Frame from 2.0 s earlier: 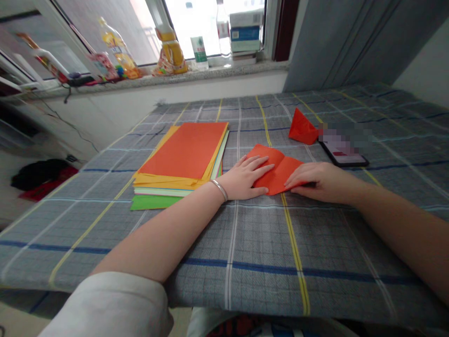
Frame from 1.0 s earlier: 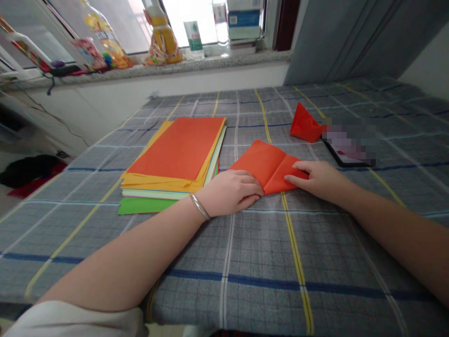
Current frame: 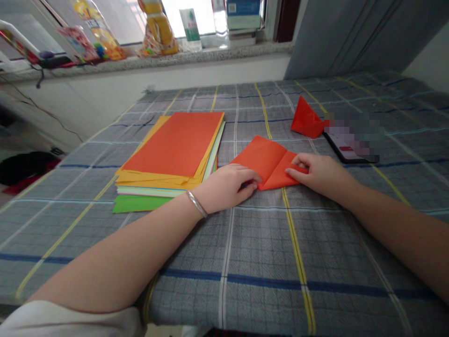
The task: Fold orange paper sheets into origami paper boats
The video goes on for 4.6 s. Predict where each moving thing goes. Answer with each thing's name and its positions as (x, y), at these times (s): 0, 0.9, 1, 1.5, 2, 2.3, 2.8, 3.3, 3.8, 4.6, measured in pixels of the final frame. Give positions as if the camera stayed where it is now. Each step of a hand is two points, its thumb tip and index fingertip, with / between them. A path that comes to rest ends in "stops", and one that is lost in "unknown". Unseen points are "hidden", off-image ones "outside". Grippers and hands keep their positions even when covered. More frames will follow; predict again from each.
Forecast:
left hand: (255, 187)/(260, 186) (264, 196)/(271, 188) (264, 196)/(271, 188) (262, 196)/(270, 191) (256, 186)/(266, 181) (266, 201)/(273, 188) (268, 210)/(276, 183) (270, 217)/(277, 185) (254, 210)/(262, 199) (263, 210)/(265, 197)
right hand: (287, 171)/(294, 171) (288, 170)/(282, 167) (288, 170)/(282, 167) (288, 169)/(282, 168) (288, 169)/(282, 167) (288, 169)/(283, 166) (288, 168)/(283, 166) (282, 190)/(278, 189) (280, 193)/(271, 193) (287, 195)/(272, 193)

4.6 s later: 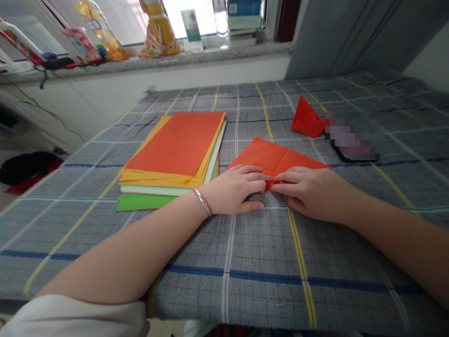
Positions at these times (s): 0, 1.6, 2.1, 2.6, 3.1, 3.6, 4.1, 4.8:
folded orange paper sheet: (272, 163) (274, 165) (274, 164) (274, 164) (273, 164) (273, 159) (269, 157) (264, 154)
left hand: (264, 208)/(266, 195) (264, 207)/(265, 197) (264, 207)/(262, 198) (264, 208)/(262, 199) (265, 200)/(260, 198) (269, 186)/(261, 184) (262, 175)/(253, 179) (247, 171)/(248, 172)

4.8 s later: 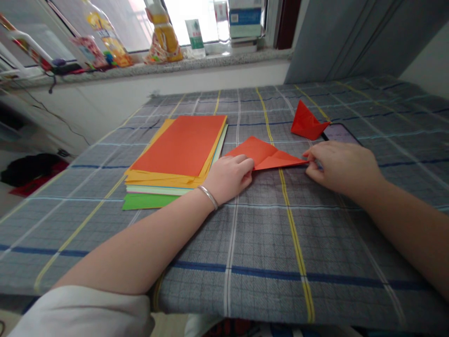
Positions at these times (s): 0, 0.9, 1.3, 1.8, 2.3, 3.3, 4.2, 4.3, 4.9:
folded orange paper sheet: (265, 155) (266, 159) (267, 158) (269, 155) (271, 159) (267, 119) (269, 144) (272, 148) (277, 171)
left hand: (248, 172)/(249, 173) (255, 174)/(254, 175) (248, 169)/(246, 170) (246, 167)/(244, 167) (251, 172)/(254, 163) (246, 152)/(248, 155) (250, 152)/(244, 157) (253, 157)/(249, 160) (255, 174)/(264, 165)
right hand: (312, 162)/(312, 163) (293, 178)/(291, 182) (294, 178)/(294, 181) (305, 171)/(302, 174) (303, 171)/(300, 176) (293, 162)/(304, 129) (299, 151)/(298, 133) (299, 152)/(301, 132) (293, 169)/(297, 142)

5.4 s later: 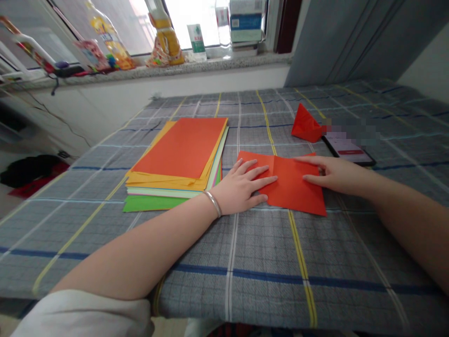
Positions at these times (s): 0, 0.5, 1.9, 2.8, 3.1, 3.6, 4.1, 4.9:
folded orange paper sheet: (283, 182) (284, 182) (279, 176) stops
left hand: (267, 199)/(275, 178) (267, 200)/(273, 177) (272, 203)/(275, 176) (279, 197)/(272, 173) (273, 193)/(271, 172) (277, 199)/(273, 173) (274, 200)/(269, 164) (265, 189)/(271, 169)
right hand: (302, 176)/(293, 160) (317, 180)/(296, 167) (299, 183)/(294, 186) (286, 174)/(290, 177) (287, 173)/(295, 175) (293, 179)/(295, 177) (289, 170)/(293, 173) (290, 172)/(294, 174)

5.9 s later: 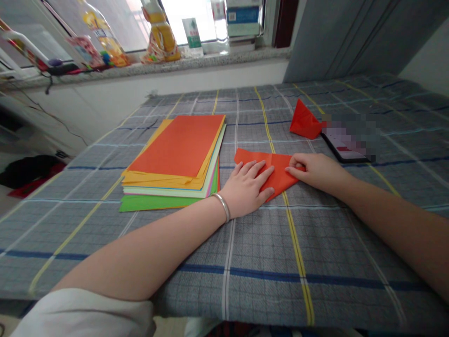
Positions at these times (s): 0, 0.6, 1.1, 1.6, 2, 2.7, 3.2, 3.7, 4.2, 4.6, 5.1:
left hand: (274, 190)/(272, 169) (274, 192)/(277, 172) (278, 194)/(276, 171) (274, 197)/(276, 169) (274, 199)/(276, 172) (274, 200)/(278, 172) (272, 200)/(278, 173) (272, 201)/(278, 172) (272, 201)/(278, 172) (271, 202)/(277, 171) (271, 205)/(276, 171)
right hand: (288, 170)/(293, 172) (288, 170)/(293, 171) (285, 180)/(284, 181) (284, 198)/(274, 199) (286, 201)/(273, 200) (289, 200)/(283, 201) (296, 195)/(295, 200) (308, 185)/(311, 194) (316, 176)/(319, 185) (318, 177)/(323, 185) (287, 190)/(286, 189)

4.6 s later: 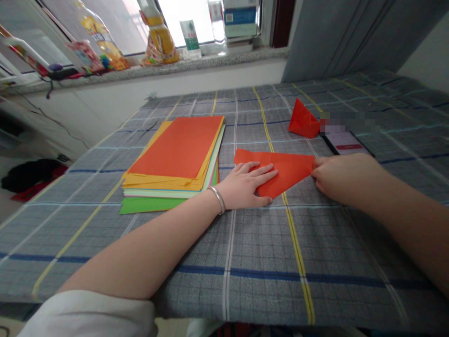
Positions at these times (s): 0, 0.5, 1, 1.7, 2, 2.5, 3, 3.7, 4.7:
folded orange paper sheet: (279, 170) (277, 169) (275, 163) (269, 161) (268, 159) (267, 156) (277, 143) (272, 158) (274, 157)
left hand: (271, 201)/(277, 171) (271, 205)/(276, 171) (275, 192)/(269, 180) (271, 176)/(264, 179) (265, 174)/(261, 176) (257, 168)/(254, 171) (254, 165)/(257, 165) (263, 177)/(260, 177) (253, 168)/(250, 169)
right hand: (317, 176)/(323, 184) (286, 190)/(285, 189) (280, 184)/(284, 187) (291, 171)/(289, 173) (299, 165)/(298, 166) (314, 153)/(311, 152) (300, 164)/(296, 164) (277, 180)/(275, 182) (284, 176)/(282, 178)

